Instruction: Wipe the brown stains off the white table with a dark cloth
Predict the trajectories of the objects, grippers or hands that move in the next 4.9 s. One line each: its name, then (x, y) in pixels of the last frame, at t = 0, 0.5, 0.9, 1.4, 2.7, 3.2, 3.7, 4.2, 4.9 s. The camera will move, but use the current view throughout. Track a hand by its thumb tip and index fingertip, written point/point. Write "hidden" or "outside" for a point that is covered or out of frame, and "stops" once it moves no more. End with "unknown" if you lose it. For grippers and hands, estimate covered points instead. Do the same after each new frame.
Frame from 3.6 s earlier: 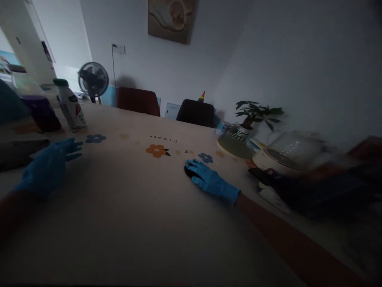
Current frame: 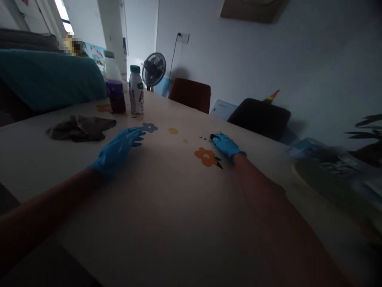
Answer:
small black cloth: hidden (199, 134) (163, 162) (166, 215) (213, 131) (184, 131) (148, 130) (128, 181) (252, 250)
left hand: (136, 134)/(141, 130) (140, 134)/(145, 131) (125, 125)/(131, 123) (127, 123)/(131, 124) (131, 128)/(135, 126) (127, 123)/(130, 123) (114, 118)/(125, 119) stops

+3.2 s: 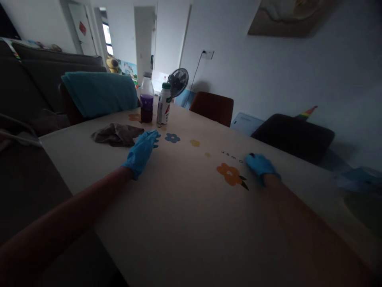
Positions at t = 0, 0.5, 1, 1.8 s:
small black cloth: (205, 143) (170, 140) (151, 188) outside
left hand: (154, 133)/(156, 132) (144, 127)/(152, 128) stops

